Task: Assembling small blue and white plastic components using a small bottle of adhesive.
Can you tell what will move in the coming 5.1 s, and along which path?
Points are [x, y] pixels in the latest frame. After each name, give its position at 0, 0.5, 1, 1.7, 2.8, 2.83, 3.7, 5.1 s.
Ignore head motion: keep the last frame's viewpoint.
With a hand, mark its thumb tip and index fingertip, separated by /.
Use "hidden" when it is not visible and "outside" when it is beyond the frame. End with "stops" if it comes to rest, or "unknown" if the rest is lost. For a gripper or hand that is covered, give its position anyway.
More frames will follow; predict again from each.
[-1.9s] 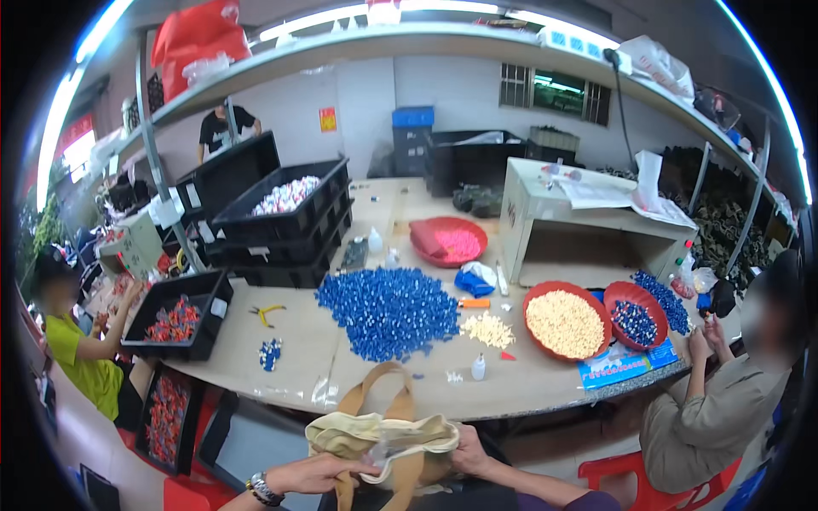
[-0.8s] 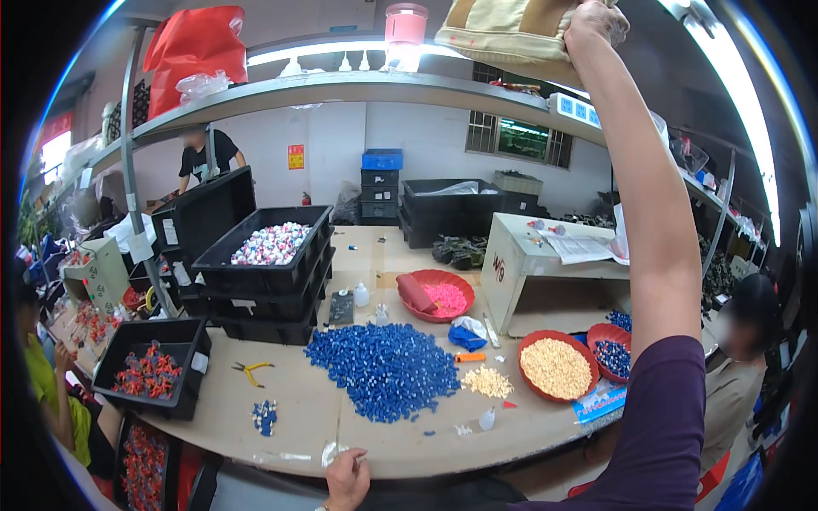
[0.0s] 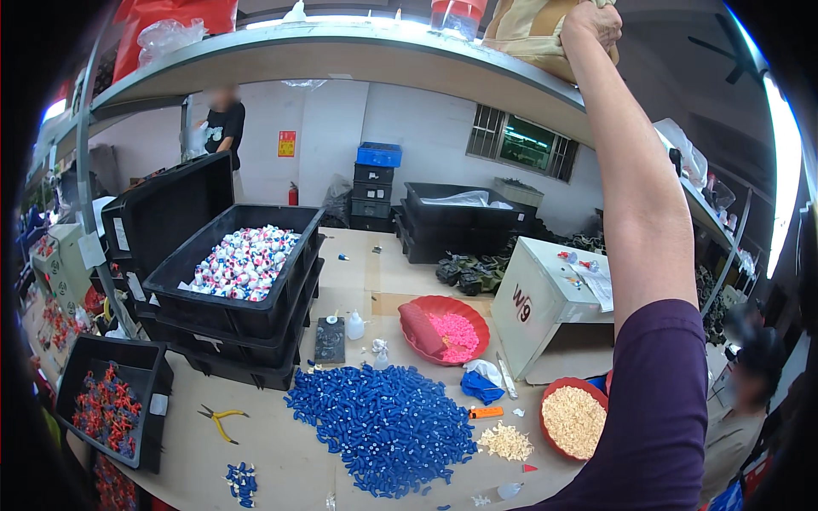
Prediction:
curved blue plastic piece: [444, 507] [444, 507] [444, 507] [446, 508] [462, 509] [462, 509] [462, 505] hidden
left hand: outside outside outside [439, 510]/[439, 501] [454, 508]/[453, 504] [454, 507]/[453, 503] [449, 503]/[451, 502] outside
right hand: [598, 3]/[600, 6] outside/[559, 10] [614, 338]/[616, 327] [489, 500]/[505, 478] [521, 491]/[522, 472] [522, 490]/[521, 472] [521, 487]/[518, 474] [529, 469]/[521, 463]

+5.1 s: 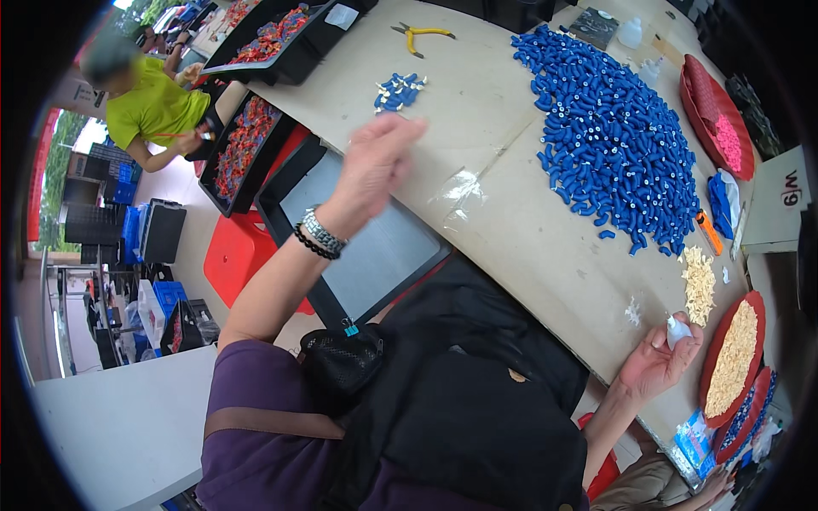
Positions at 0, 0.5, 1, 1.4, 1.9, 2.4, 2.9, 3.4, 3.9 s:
curved blue plastic piece: hidden hidden hidden hidden hidden [565, 259] [628, 287] [633, 300] [424, 477]
blue piece with cream tip: hidden [375, 116] [485, 149] [531, 193] [461, 129] stops
left hand: [415, 129]/[417, 139] [381, 120]/[381, 112] [477, 151]/[484, 150] [521, 192]/[521, 193] [454, 137]/[447, 126] [586, 271]/[591, 266] [641, 274]/[643, 294] [631, 293]/[634, 303] [423, 484]/[426, 477]

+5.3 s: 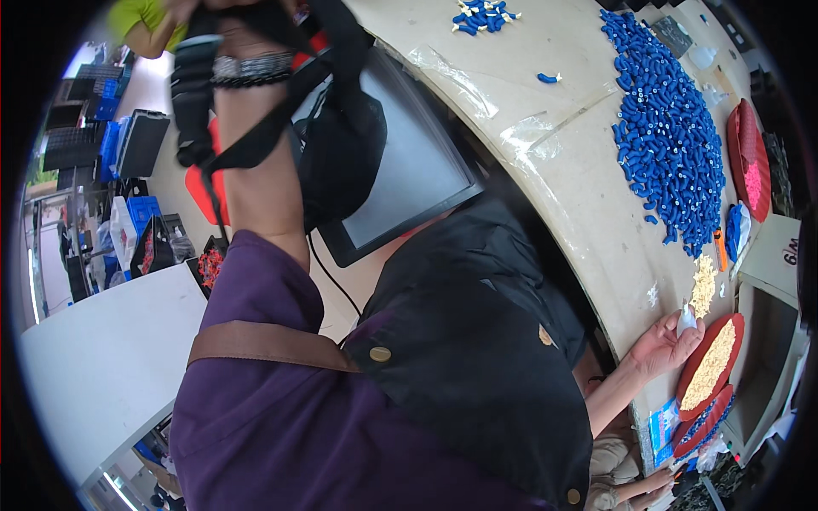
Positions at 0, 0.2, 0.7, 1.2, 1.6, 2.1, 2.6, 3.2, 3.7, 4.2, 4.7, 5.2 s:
small glue bottle: [686, 321] [683, 315] [684, 318] [683, 323] [682, 317] [686, 330] [683, 338] [675, 335] stops
curved blue plastic piece: hidden hidden [378, 57] [459, 157] [525, 264] [655, 275] [650, 283] stops
small black strap bag: [335, 153] [340, 159] [417, 174] [399, 190] [440, 202] stops
left hand: outside outside [381, 52]/[386, 56] [375, 191]/[379, 204] [528, 259]/[525, 262] [656, 272]/[655, 275] [652, 278]/[649, 283] stops
right hand: [695, 332]/[700, 318] [694, 325]/[698, 310] [694, 329]/[697, 316] [692, 333]/[698, 322] [695, 328]/[697, 315] [695, 339]/[697, 330] [689, 344]/[693, 335] [674, 332]/[684, 333] [673, 331]/[683, 333] [672, 329]/[682, 333] [680, 334]/[687, 331] [677, 327]/[685, 326]

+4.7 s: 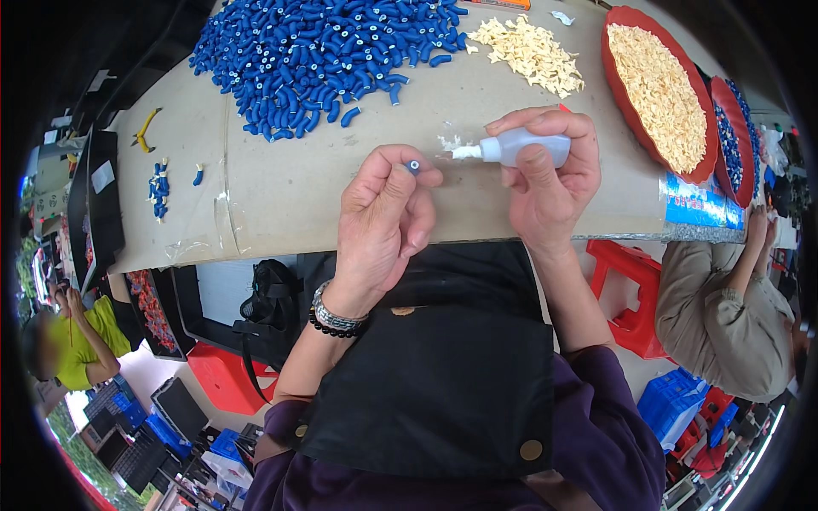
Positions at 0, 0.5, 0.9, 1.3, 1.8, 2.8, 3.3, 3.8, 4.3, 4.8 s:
small glue bottle: [524, 148] [513, 152] [517, 152] [537, 125] [583, 118] [549, 79] [493, 146] [491, 158] [486, 166] [498, 180]
curved blue plastic piece: [413, 167] [415, 168] [416, 169] [411, 170] [405, 170] [423, 182] [407, 177] [386, 178] [399, 180] [397, 180]
small cream plastic piece: hidden hidden hidden hidden hidden hidden [440, 161] [437, 173] [436, 181] [434, 171]
left hand: [401, 162]/[423, 164] [404, 163]/[426, 165] [404, 164]/[426, 166] [400, 160]/[425, 170] [391, 160]/[421, 174] [405, 174]/[432, 176] [388, 169]/[425, 171] [369, 178]/[401, 172] [382, 176]/[412, 177] [378, 177]/[410, 178]
right hand: [525, 146]/[536, 127] [508, 148]/[523, 128] [513, 148]/[528, 128] [537, 139]/[551, 102] [555, 126]/[578, 98] [542, 84]/[554, 78] [443, 150]/[447, 150] [433, 185]/[440, 168] [440, 173]/[448, 161] [442, 173]/[438, 165]

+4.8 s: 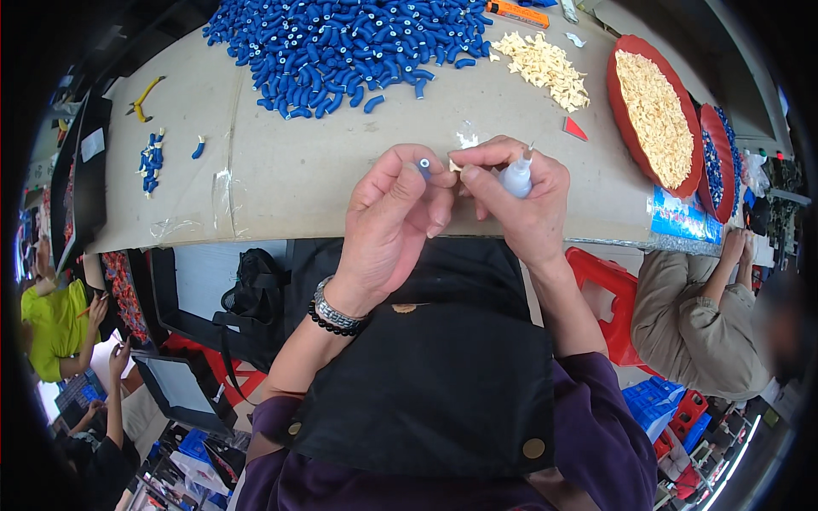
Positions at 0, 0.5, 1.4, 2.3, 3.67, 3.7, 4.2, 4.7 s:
small glue bottle: [515, 179] [524, 169] [508, 178] [503, 181] [440, 109] [425, 105] [416, 108] [479, 165]
curved blue plastic piece: [423, 169] [441, 175] [445, 179] [446, 184] [307, 144] [293, 145] [275, 150] [259, 155]
small cream plastic piece: [455, 165] [474, 167] [460, 176] [456, 180] [318, 138] [302, 137] [267, 142] [267, 142]
curved blue plastic piece: [373, 103] [373, 103] [373, 103] [373, 103] [373, 103] [373, 103] [380, 116] [414, 171]
left hand: [407, 163]/[434, 169] [429, 174]/[445, 172] [436, 178]/[445, 172] [437, 181]/[443, 176] [312, 155]/[313, 147] [293, 151]/[293, 144] [307, 155]/[299, 138] [406, 170]/[419, 177]
right hand: [463, 167]/[460, 159] [479, 166]/[480, 162] [472, 170]/[471, 176] [462, 175]/[473, 184] [412, 123]/[405, 101] [405, 111]/[396, 89] [396, 118]/[399, 103] [444, 179]/[440, 147]

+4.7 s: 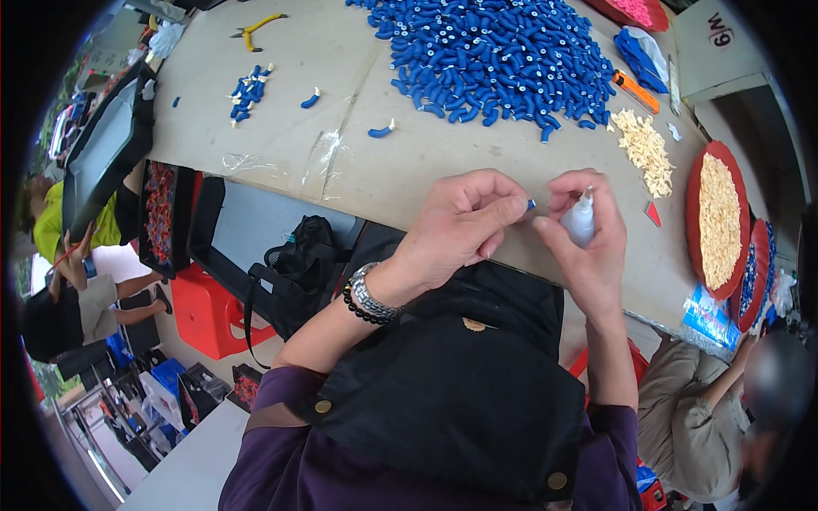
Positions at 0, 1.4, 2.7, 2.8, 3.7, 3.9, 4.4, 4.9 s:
small glue bottle: [579, 220] [581, 229] [639, 142] [631, 138] [606, 192] [614, 193] [614, 217] [601, 220]
curved blue plastic piece: [529, 206] [502, 200] [493, 200] [494, 200] [507, 208] [517, 214] [529, 214] [525, 218]
small cream plastic piece: hidden hidden hidden hidden hidden hidden [571, 210] [544, 224]
left hand: [520, 201]/[525, 211] [492, 192]/[505, 198] [481, 195]/[489, 196] [481, 195]/[489, 196] [494, 204]/[502, 203] [502, 207]/[510, 206] [516, 206]/[524, 206] [515, 211]/[520, 210]
right hand: [544, 220]/[554, 193] [575, 239]/[587, 220] [627, 143]/[628, 132] [623, 138]/[628, 128] [602, 189]/[611, 183] [599, 187]/[607, 181] [568, 213]/[570, 196] [549, 221]/[555, 214]

